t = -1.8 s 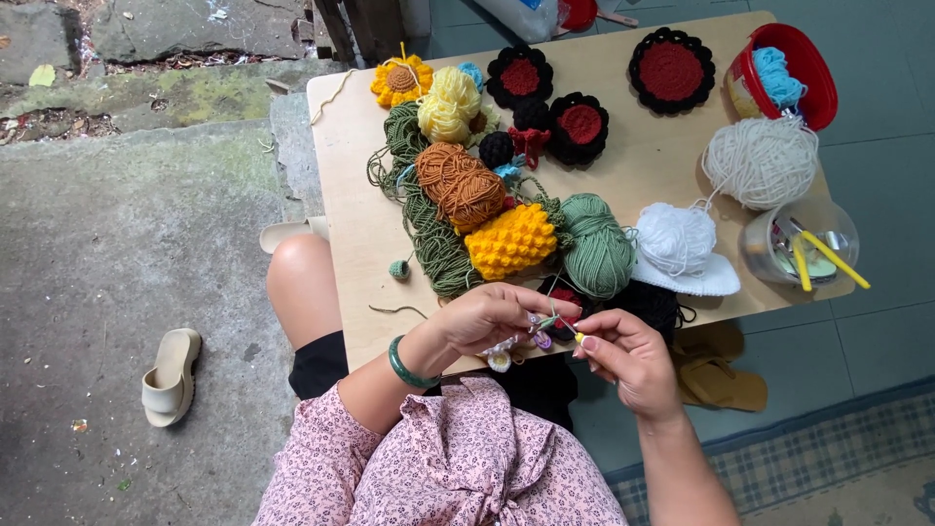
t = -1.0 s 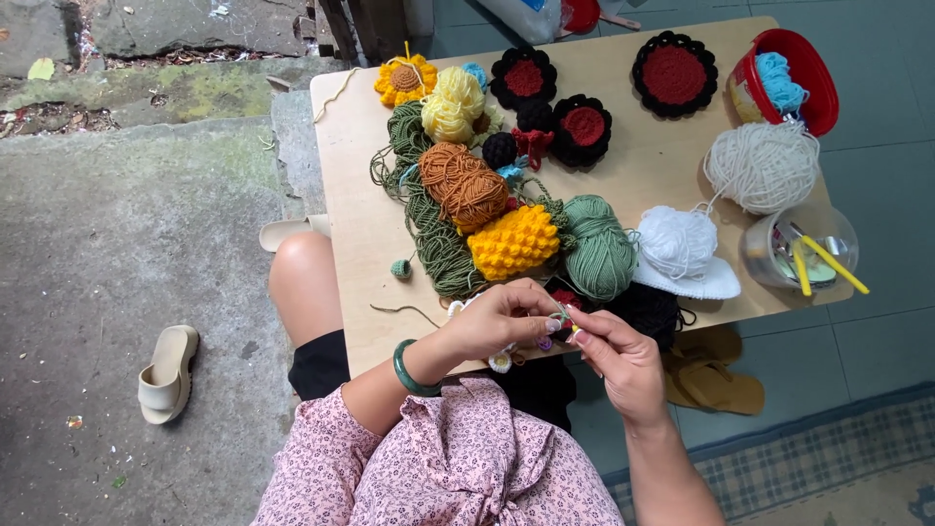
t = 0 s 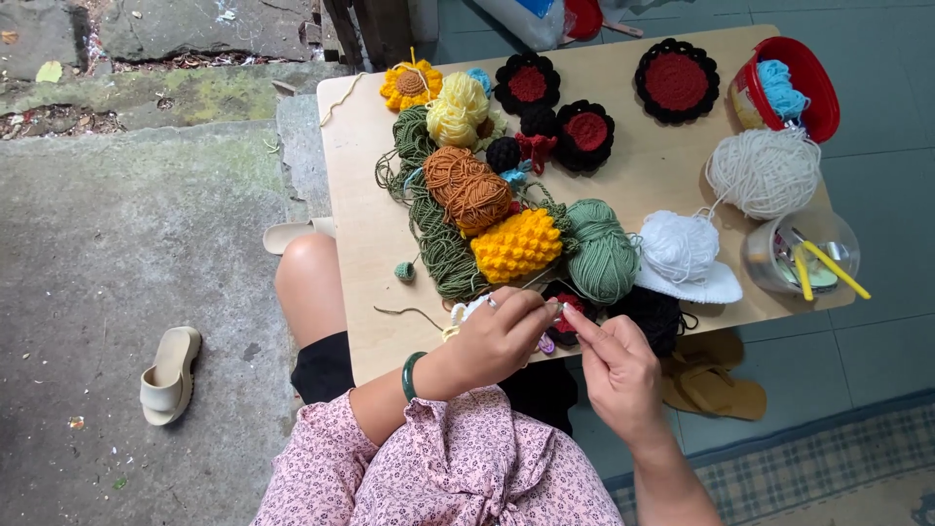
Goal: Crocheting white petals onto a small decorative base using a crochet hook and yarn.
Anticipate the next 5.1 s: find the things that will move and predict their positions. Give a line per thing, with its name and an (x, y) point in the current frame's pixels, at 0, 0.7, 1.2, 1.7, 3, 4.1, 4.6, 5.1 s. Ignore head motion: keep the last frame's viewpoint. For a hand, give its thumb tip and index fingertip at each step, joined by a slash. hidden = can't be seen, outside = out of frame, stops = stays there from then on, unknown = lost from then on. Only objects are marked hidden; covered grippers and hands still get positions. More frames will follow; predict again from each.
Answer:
small green crochet piece: (558, 308) (555, 316) (562, 318) (546, 350) (546, 314) (547, 323) (552, 314) (553, 308)
left hand: (547, 319)/(554, 306) (551, 311)/(550, 313) (553, 317)/(553, 325) (546, 331)/(569, 341) (545, 318)/(552, 294) (540, 322)/(551, 315) (551, 335)/(560, 320) (544, 314)/(549, 311)
right hand: (583, 336)/(569, 310) (586, 344)/(567, 320) (584, 338)/(573, 305) (579, 371)/(557, 351) (576, 331)/(572, 320) (589, 344)/(579, 332) (577, 328)/(566, 301) (572, 324)/(562, 298)

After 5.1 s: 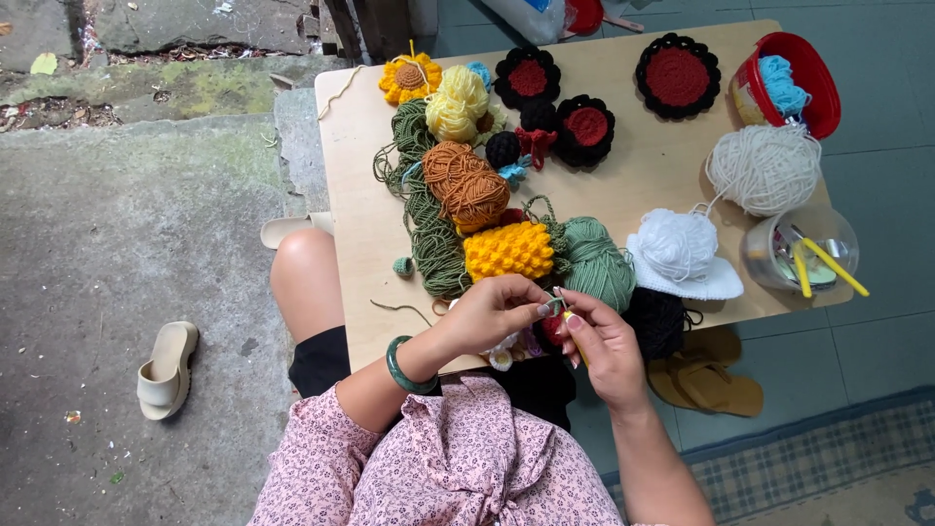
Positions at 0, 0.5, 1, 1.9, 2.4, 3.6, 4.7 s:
yellow-handled crochet hook: (571, 324) (568, 330) (566, 328) (565, 323) (561, 325) (546, 333) (543, 334)
left hand: (544, 310)/(550, 307) (537, 311)/(548, 310) (548, 323)/(541, 320) (542, 310)/(543, 307) (535, 305)/(534, 305) (537, 327)/(535, 307) (529, 310)/(533, 294)
right hand: (572, 320)/(562, 294) (561, 313)/(553, 313) (562, 316)/(553, 321) (556, 321)/(550, 316) (552, 316)/(549, 326) (549, 317)/(541, 325) (544, 325)/(552, 304)

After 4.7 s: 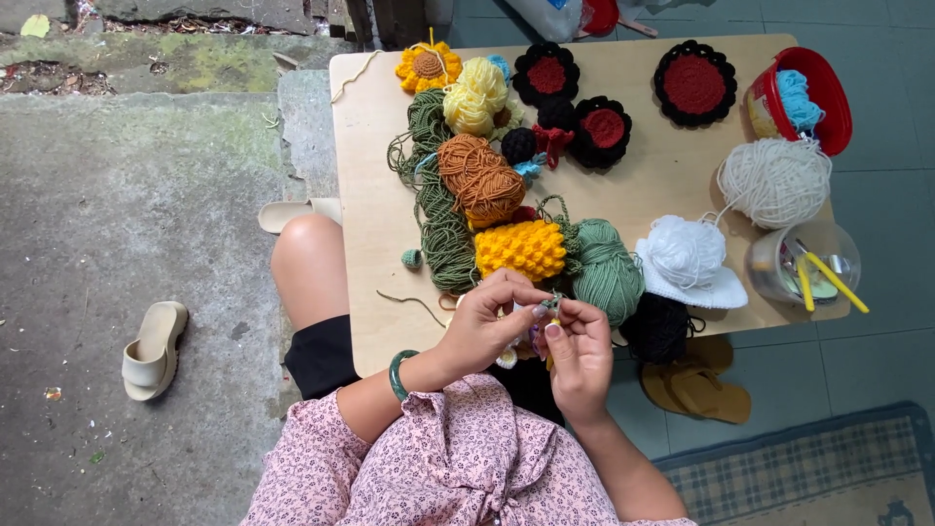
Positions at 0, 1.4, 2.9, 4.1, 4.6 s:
yellow-handled crochet hook: (554, 335) (567, 330) (576, 334) (575, 331) (573, 341)
small green crochet piece: (552, 304) (557, 317) (556, 312) (558, 315) (573, 302)
left hand: (543, 310)/(549, 294) (547, 323)/(542, 312) (545, 312)/(545, 311) (546, 318)/(546, 315) (554, 319)/(556, 299)
right hand: (556, 325)/(564, 305) (562, 319)/(559, 324) (563, 316)/(561, 319) (559, 326)/(562, 322) (581, 307)/(578, 306)

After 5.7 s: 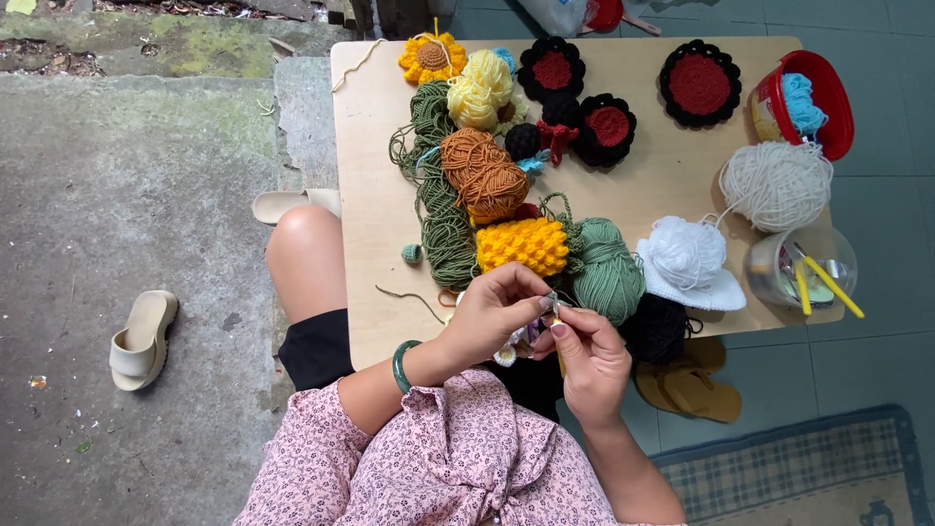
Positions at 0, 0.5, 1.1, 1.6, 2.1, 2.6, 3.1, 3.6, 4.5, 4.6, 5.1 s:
yellow-handled crochet hook: (560, 336) (561, 335) (570, 332) (576, 338) (580, 340) (575, 333) (572, 331) (563, 322) (553, 336) (552, 336) (565, 331)
left hand: (552, 306)/(553, 290) (554, 311)/(557, 289) (551, 312)/(552, 293) (545, 306)/(551, 297) (543, 304)/(550, 297) (543, 293)/(550, 282) (544, 293)/(538, 268) (547, 297)/(544, 277) (549, 302)/(551, 282) (546, 301)/(550, 284) (537, 299)/(539, 285)
right hand: (559, 326)/(557, 313) (561, 326)/(562, 312) (558, 325)/(562, 307) (556, 323)/(558, 306) (561, 324)/(561, 307) (556, 315)/(555, 296) (556, 318)/(553, 299) (555, 318)/(566, 287) (553, 320)/(559, 296) (552, 320)/(559, 292) (547, 319)/(549, 296)

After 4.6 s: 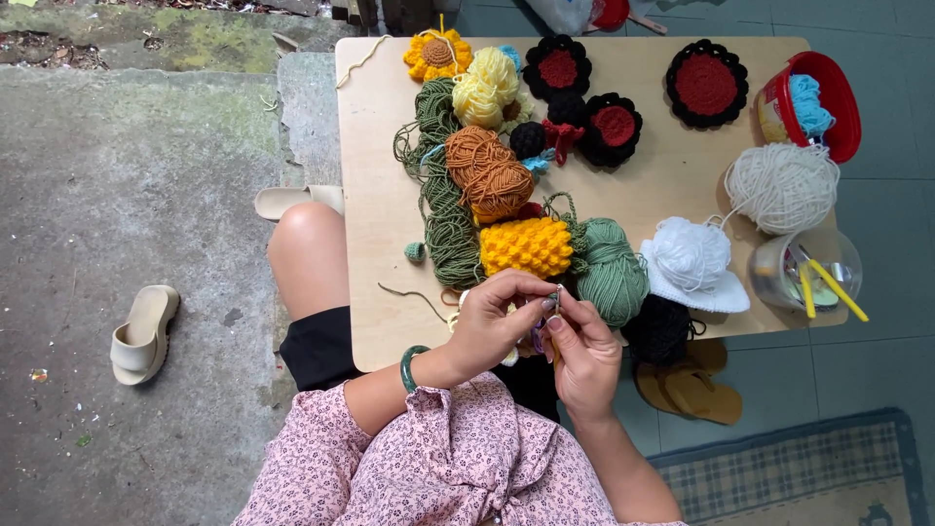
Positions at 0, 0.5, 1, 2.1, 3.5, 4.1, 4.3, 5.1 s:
yellow-handled crochet hook: (555, 336) (569, 332) (571, 333) (574, 334) (576, 343) hidden hidden hidden
left hand: (551, 302)/(554, 285) (541, 299)/(544, 285) (542, 299)/(547, 290) (546, 302)/(552, 298) (548, 302)/(553, 303) (553, 310)/(555, 312) (551, 310)/(555, 311) (547, 316)/(550, 319)
right hand: (555, 320)/(563, 293) (551, 320)/(553, 296) (554, 319)/(553, 299) (550, 317)/(554, 298) (557, 323)/(561, 307) (557, 327)/(560, 317) (558, 326)/(561, 312) (558, 331)/(561, 320)

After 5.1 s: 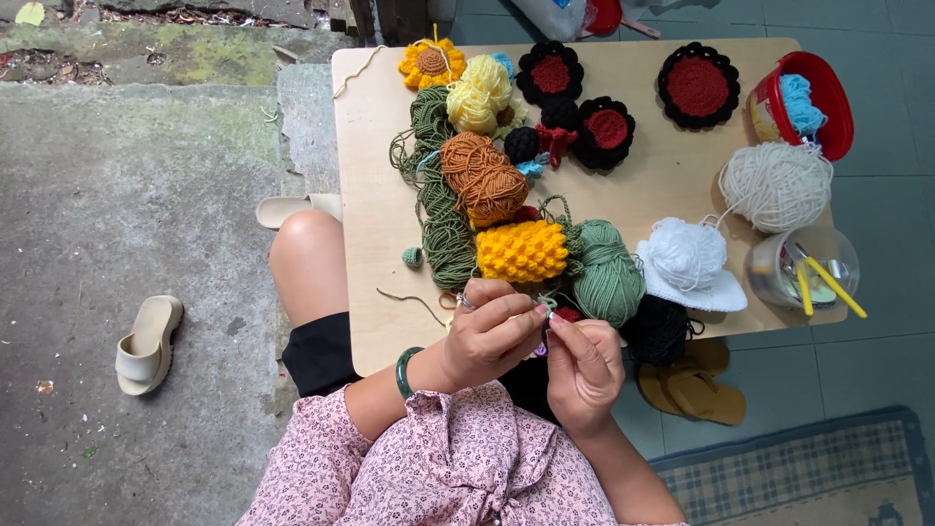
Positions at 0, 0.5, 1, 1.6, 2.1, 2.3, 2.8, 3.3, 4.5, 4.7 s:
yellow-handled crochet hook: hidden (554, 332) (571, 331) (567, 345) (580, 364) (605, 340) (648, 340) (598, 356) (588, 339) (586, 336)
small green crochet piece: (548, 305) (548, 304) (535, 301) (544, 298) (560, 327) (595, 305) (656, 292) (581, 338) (571, 317) (568, 314)
left hand: (539, 315)/(542, 318) (541, 308)/(536, 306) (532, 304)/(533, 293) (531, 313)/(527, 300) (543, 321)/(549, 302) (551, 328)/(560, 307) (564, 326)/(571, 326) (555, 307)/(594, 303) (567, 317)/(585, 303) (569, 320)/(586, 299)
right hand: (551, 330)/(553, 319) (551, 337)/(574, 307) (562, 322)/(579, 296) (564, 322)/(556, 289) (583, 354)/(563, 321) (610, 338)/(610, 298) (658, 326)/(652, 280) (602, 360)/(583, 335) (591, 339)/(574, 319) (590, 336)/(573, 317)

